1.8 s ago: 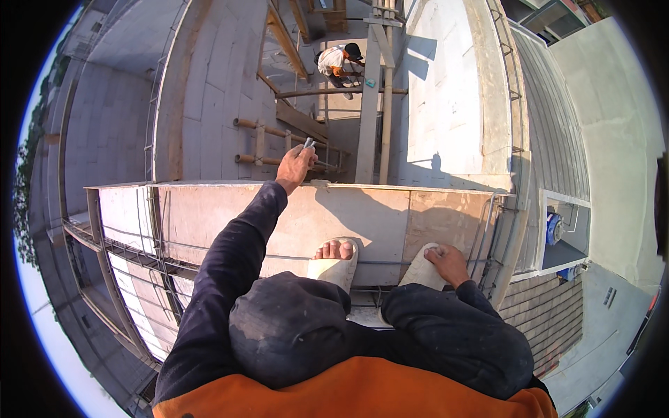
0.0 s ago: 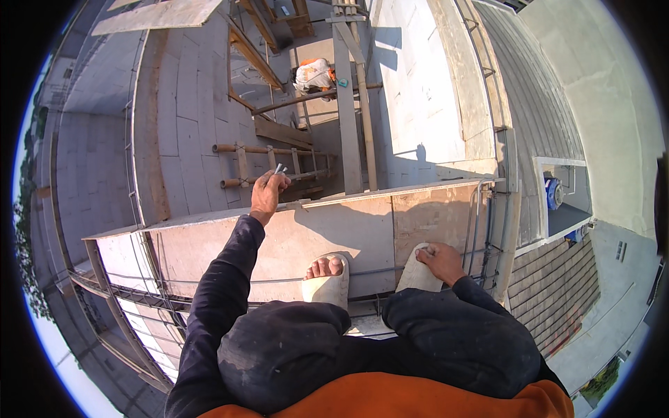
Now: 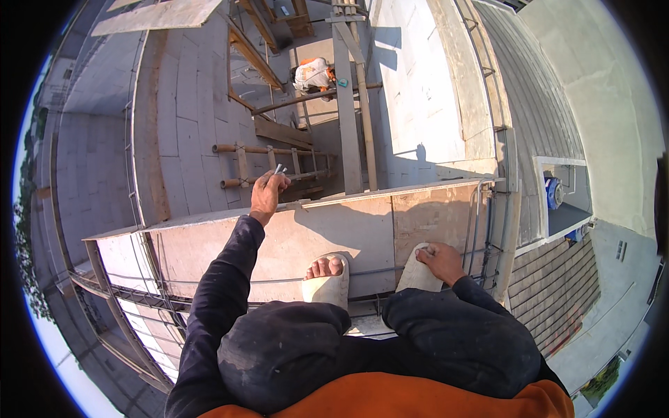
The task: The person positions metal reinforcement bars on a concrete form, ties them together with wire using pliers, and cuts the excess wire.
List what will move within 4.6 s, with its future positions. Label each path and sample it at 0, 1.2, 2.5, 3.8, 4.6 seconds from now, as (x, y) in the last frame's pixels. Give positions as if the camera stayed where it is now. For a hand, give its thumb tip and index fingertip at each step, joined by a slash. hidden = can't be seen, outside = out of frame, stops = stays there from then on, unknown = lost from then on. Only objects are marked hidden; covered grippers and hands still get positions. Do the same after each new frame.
white cigarette: (279, 169) (277, 152) hidden hidden hidden
left hand: (279, 176)/(284, 184) (286, 152)/(284, 162) (292, 169)/(292, 171) (327, 341)/(368, 274) (372, 336)/(394, 278)
right hand: (418, 253)/(430, 258) (419, 255)/(428, 258) (419, 255)/(429, 259) (457, 283)/(462, 281) (461, 271)/(464, 269)

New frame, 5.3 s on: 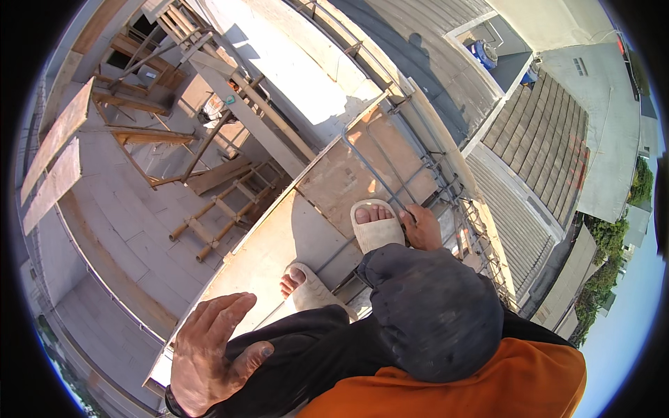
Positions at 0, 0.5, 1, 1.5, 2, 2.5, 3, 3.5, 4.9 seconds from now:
red plastic tool bucket: (473, 333) (473, 333) (473, 333) (473, 333) (473, 333) (473, 333) (469, 333) (473, 371) (435, 373)
hooked steel rebar: hidden hidden (427, 254) (427, 254) (427, 254) (427, 254) (427, 254) (427, 254) (444, 258)
long hooked steel rebar: hidden hidden (434, 248) (434, 248) (434, 248) (434, 248) (434, 248) (434, 248) (442, 259)
left hand: (283, 352)/(248, 300) (281, 321)/(263, 280) (318, 322)/(316, 305) (293, 391)/(284, 367) outside/(293, 415) outside outside outside/(380, 408) (427, 225)/(427, 220)
right hand: (402, 214)/(406, 209) (432, 212)/(420, 203) (430, 389)/(429, 331) (468, 407)/(448, 399) (433, 399)/(420, 397) (443, 361)/(436, 361) (487, 320)/(488, 319) (457, 400)/(450, 404) (457, 300)/(464, 294)

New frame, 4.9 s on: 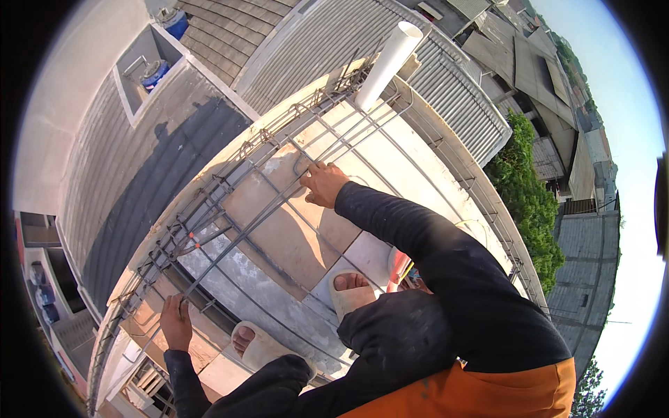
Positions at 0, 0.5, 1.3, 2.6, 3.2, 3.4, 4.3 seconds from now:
hooked steel rebar: (251, 225) (236, 219) (233, 215) (228, 288) (263, 266) (284, 251) (264, 264)
long hooked steel rebar: (254, 227) (244, 234) (244, 234) (234, 305) (265, 348) (287, 312) (261, 270)
left hand: (184, 302)/(182, 298) (159, 306)/(156, 301) (142, 323)/(140, 318) (152, 401)/(147, 396) (201, 364)/(200, 364) (211, 370)/(211, 367) (187, 404)/(183, 397)
right hand: (311, 196)/(306, 182) (305, 190)/(296, 183) (299, 191)/(297, 185) (342, 205)/(336, 200) (339, 228)/(342, 217) (323, 248)/(322, 238) (300, 225)/(297, 216)

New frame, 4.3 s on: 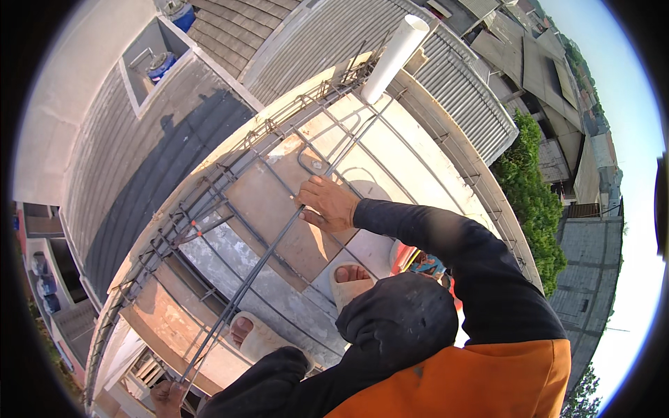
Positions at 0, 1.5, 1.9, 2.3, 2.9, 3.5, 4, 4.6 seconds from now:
hooked steel rebar: (267, 254) (253, 233) (247, 230) (243, 234) (246, 236) (248, 236) (235, 239) (240, 232)
long hooked steel rebar: (263, 261) (259, 284) stops
left hand: (182, 393)/(179, 386) (201, 296)/(197, 293) (171, 321)/(162, 319) (151, 335)/(156, 328) (152, 330)/(161, 325) (155, 330)/(160, 324) (148, 332)/(152, 327) (152, 325)/(156, 322)
right hand: (303, 216)/(301, 207) (320, 168)/(314, 165) (317, 165)/(312, 161) (316, 167)/(311, 162) (318, 162)/(314, 160) (314, 165)/(313, 163) (303, 170)/(302, 167) (294, 188)/(292, 177)

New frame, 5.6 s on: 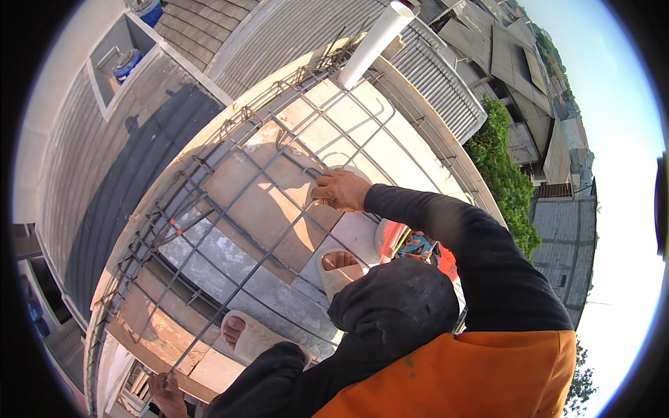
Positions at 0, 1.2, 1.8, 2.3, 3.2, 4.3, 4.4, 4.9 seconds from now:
long hooked steel rebar: (259, 263) (262, 260) (257, 269) (253, 272) (256, 276) (255, 267) (256, 268) (249, 287)
left hand: (172, 375)/(169, 378) (187, 349)/(183, 354) (204, 332)/(199, 334) (177, 352)/(169, 353) (171, 371)/(172, 367) (159, 374)/(162, 368) (158, 376)/(161, 370) (154, 401)/(152, 394)
right hand: (318, 205)/(316, 198) (331, 192)/(329, 185) (347, 180)/(347, 174) (353, 172)/(350, 166) (348, 178)/(346, 173) (338, 184)/(335, 181) (339, 186)/(336, 183) (323, 201)/(319, 197)

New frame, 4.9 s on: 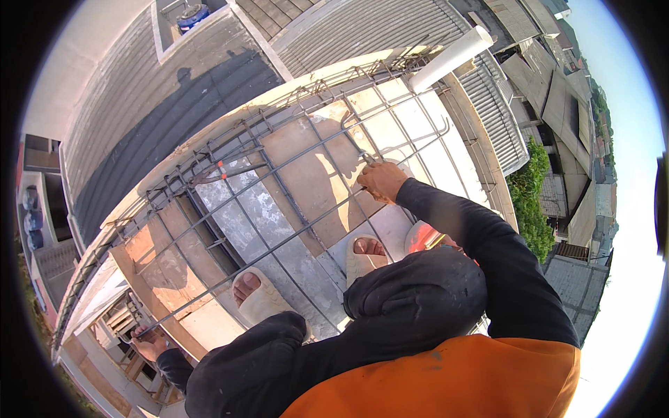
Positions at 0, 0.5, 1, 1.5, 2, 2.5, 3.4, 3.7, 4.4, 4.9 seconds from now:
long hooked steel rebar: (272, 251) (258, 264) (192, 284) (172, 269) hidden hidden hidden hidden hidden hidden
orange-handled cutting pliers: (226, 171) (226, 171) (220, 171) (246, 152) hidden hidden hidden hidden hidden hidden
left hand: (132, 337)/(133, 329) (129, 345)/(129, 338) (110, 337)/(107, 326) unknown
right hand: (369, 188)/(367, 183) (261, 176)/(250, 154) (240, 166)/(232, 149) (278, 205)/(289, 183) unknown

